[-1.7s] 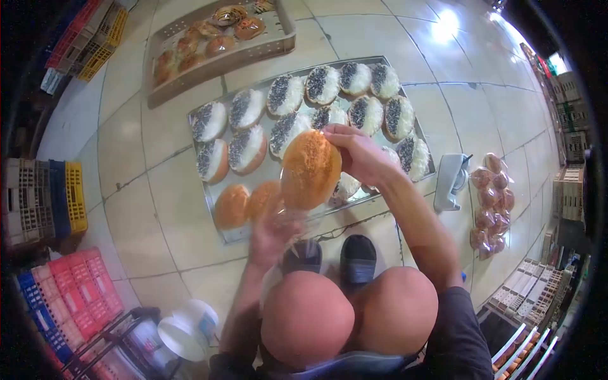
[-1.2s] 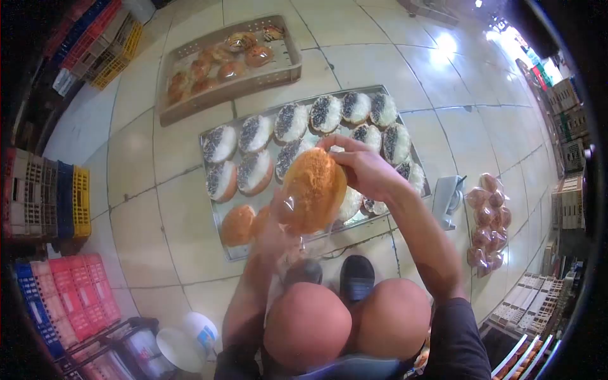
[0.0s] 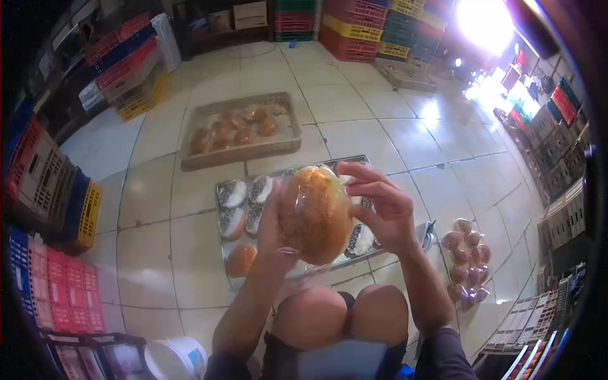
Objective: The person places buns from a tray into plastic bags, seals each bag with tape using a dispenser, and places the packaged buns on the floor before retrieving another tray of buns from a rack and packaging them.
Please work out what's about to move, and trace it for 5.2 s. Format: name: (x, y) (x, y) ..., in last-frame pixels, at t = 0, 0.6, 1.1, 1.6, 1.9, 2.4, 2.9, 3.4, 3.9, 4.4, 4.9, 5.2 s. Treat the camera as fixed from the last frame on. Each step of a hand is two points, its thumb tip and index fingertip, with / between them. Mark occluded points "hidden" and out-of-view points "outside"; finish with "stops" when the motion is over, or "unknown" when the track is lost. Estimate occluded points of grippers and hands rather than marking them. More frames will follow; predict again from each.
golden oval bun: (316, 215) (332, 234) (360, 245) (398, 287) (385, 301) (377, 294) (402, 275) (393, 243) (409, 241) (426, 233) (392, 265) (428, 272)
clear plastic bag: (314, 223) (335, 235) (360, 248) (399, 289) (385, 302) (377, 291) (402, 275) (394, 242) (409, 242) (425, 234) (391, 266) (428, 273)
left hand: (278, 186)/(308, 184) (296, 181)/(311, 189) (310, 202)/(316, 188) (370, 230)/(368, 222) (353, 237)/(360, 231) (375, 225)/(374, 227) (396, 249)/(406, 236) (367, 238)/(365, 243) (373, 248)/(371, 253) (388, 254)/(382, 255) (369, 249)/(369, 261) (341, 226)/(344, 232)
right hand: (357, 198)/(347, 188) (376, 175)/(374, 165) (380, 185)/(366, 183) (430, 216)/(413, 224) (424, 221)/(412, 228) (396, 229)/(388, 235) (402, 259)/(398, 257) (383, 244)/(389, 236) (420, 250)/(416, 255) (396, 263)/(392, 268) (384, 271)/(372, 267) (427, 280)/(420, 273)

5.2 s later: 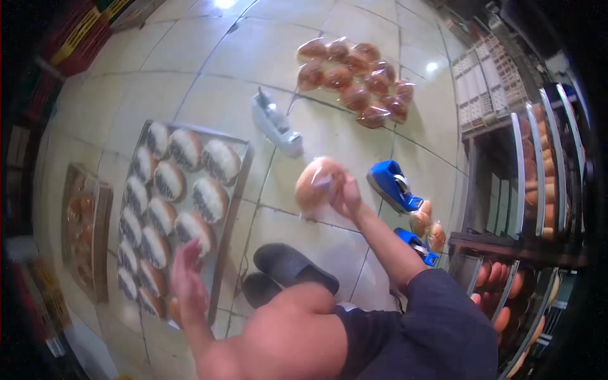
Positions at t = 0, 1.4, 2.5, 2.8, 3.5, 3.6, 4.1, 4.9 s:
golden oval bun: (317, 184) (335, 93) stops
golden oval bun: (206, 303) (206, 303) (206, 303) (206, 303) (206, 303) (206, 303) (203, 301) (182, 308)
clear plastic bag: (317, 186) (335, 93) stops
clear plastic bag: hidden hidden outside outside outside outside (243, 375) (235, 348)
left hand: (184, 256)/(195, 248) outside/(291, 374) outside outside outside outside (228, 378)/(223, 377) (224, 339)/(218, 334)
right hand: (333, 168)/(317, 169) (404, 313)/(395, 307) outside outside outside outside/(146, 372) (190, 284)/(195, 282) (162, 281)/(164, 284)

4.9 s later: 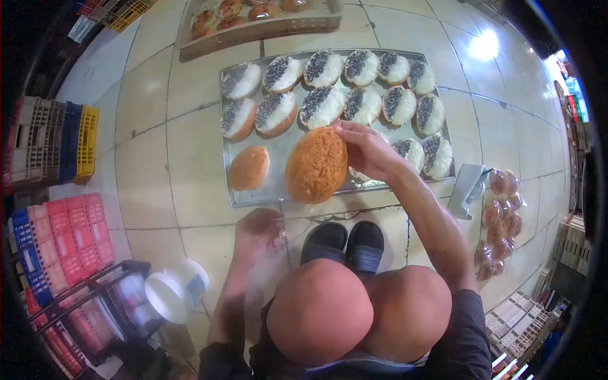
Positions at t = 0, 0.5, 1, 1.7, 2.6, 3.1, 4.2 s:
golden oval bun: (316, 165) (330, 161) (347, 146) (364, 151) (478, 171) (460, 210) (447, 178)
clear plastic bag: (274, 242) (312, 207) (332, 173) (350, 173) (426, 142) (424, 186) (439, 177)
left hand: (279, 225)/(277, 214) (325, 193)/(311, 161) (295, 133)/(325, 127) (320, 128)/(352, 123) (417, 68)/(415, 66) (443, 98)/(436, 98) (434, 160)/(429, 166)
right hand: (339, 130)/(331, 131) (347, 128)/(341, 129) (368, 102)/(362, 105) (387, 114)/(381, 119) (507, 145)/(501, 131) (482, 157)/(476, 153) (474, 202)/(477, 200)

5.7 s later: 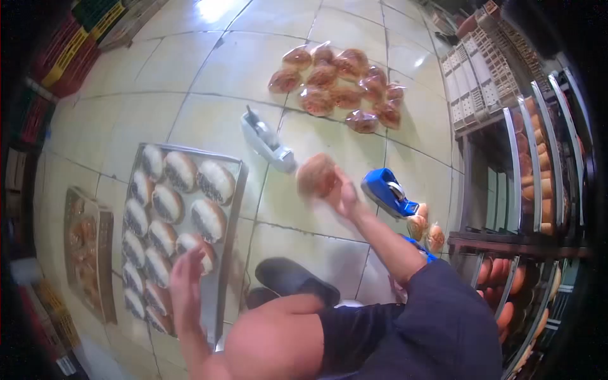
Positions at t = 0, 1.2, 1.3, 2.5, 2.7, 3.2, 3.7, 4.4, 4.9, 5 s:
golden oval bun: (317, 178) (339, 125) stops
golden oval bun: (193, 339) (193, 339) (193, 339) (193, 339) (193, 339) (193, 339) (195, 341) (166, 357) (167, 351) (166, 351)
clear plastic bag: (317, 180) (339, 125) stops
clear plastic bag: hidden hidden hidden outside outside outside outside (231, 369) (226, 364) (226, 366)
left hand: (191, 258)/(200, 253) outside outside outside outside outside outside (226, 366)/(214, 365) stops
right hand: (334, 167)/(316, 173) outside outside outside outside (193, 321)/(197, 320) (189, 321)/(192, 323) (149, 327)/(154, 330) (150, 322)/(154, 325) unknown

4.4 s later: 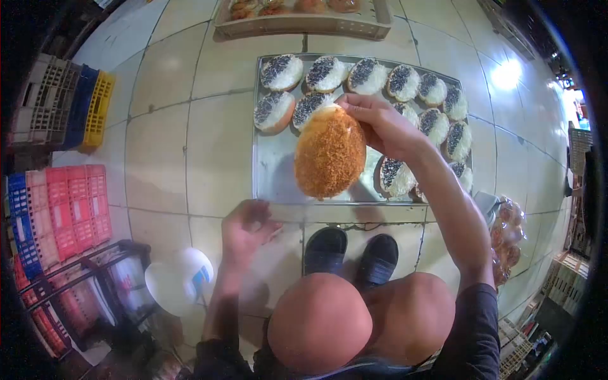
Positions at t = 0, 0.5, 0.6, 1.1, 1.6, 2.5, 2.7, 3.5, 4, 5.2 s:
golden oval bun: (330, 152) (342, 155) (341, 154) (336, 144) (330, 151) (338, 150) (340, 150) (350, 141) (333, 166) (325, 159)
clear plastic bag: (275, 236) (288, 229) (287, 231) (288, 230) (288, 226) (288, 229) (290, 229) (284, 227) (308, 224) (323, 183)
left hand: (279, 227)/(267, 206) (286, 229)/(273, 203) (288, 229)/(276, 204) (292, 235)/(280, 207) (288, 223)/(275, 206) (292, 220)/(272, 193) (295, 221)/(275, 193) (287, 229)/(266, 197) (299, 230)/(287, 196) (350, 187)/(296, 133)

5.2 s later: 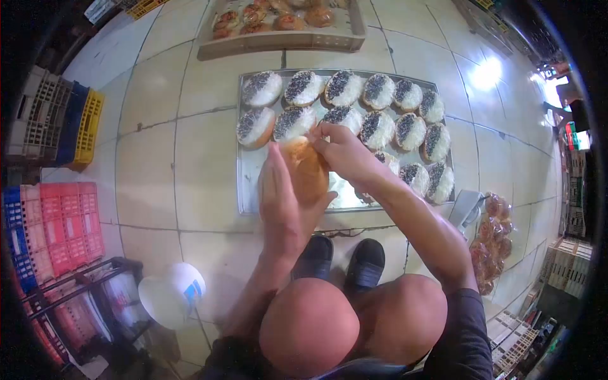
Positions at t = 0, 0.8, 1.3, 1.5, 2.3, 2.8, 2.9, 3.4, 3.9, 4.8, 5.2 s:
golden oval bun: (304, 171) (336, 176) (462, 267) (472, 259) (465, 251) (443, 217) (445, 216) (456, 232) (446, 244) (464, 240) (475, 216)
clear plastic bag: (304, 195) (330, 193) (462, 270) (477, 257) (461, 255) (442, 218) (445, 217) (455, 233) (445, 245) (464, 240) (475, 216)
left hand: (331, 198)/(276, 148) (297, 141)/(325, 138) (461, 256)/(479, 203) (494, 229)/(490, 216) (484, 209)/(475, 221) (439, 213)/(437, 217) (442, 212)/(439, 216) (453, 231)/(449, 233) (451, 229)/(448, 232) (391, 193)/(387, 197) (280, 189)/(284, 191)
right hand: (316, 140)/(311, 145) (388, 135)/(372, 116) (498, 246)/(506, 231) (503, 234)/(506, 227) (477, 240)/(473, 239) (470, 231)/(470, 226) (470, 228)/(467, 229) (462, 237)/(455, 239) (453, 248)/(448, 232) (458, 242)/(461, 248) (471, 226)/(477, 232)

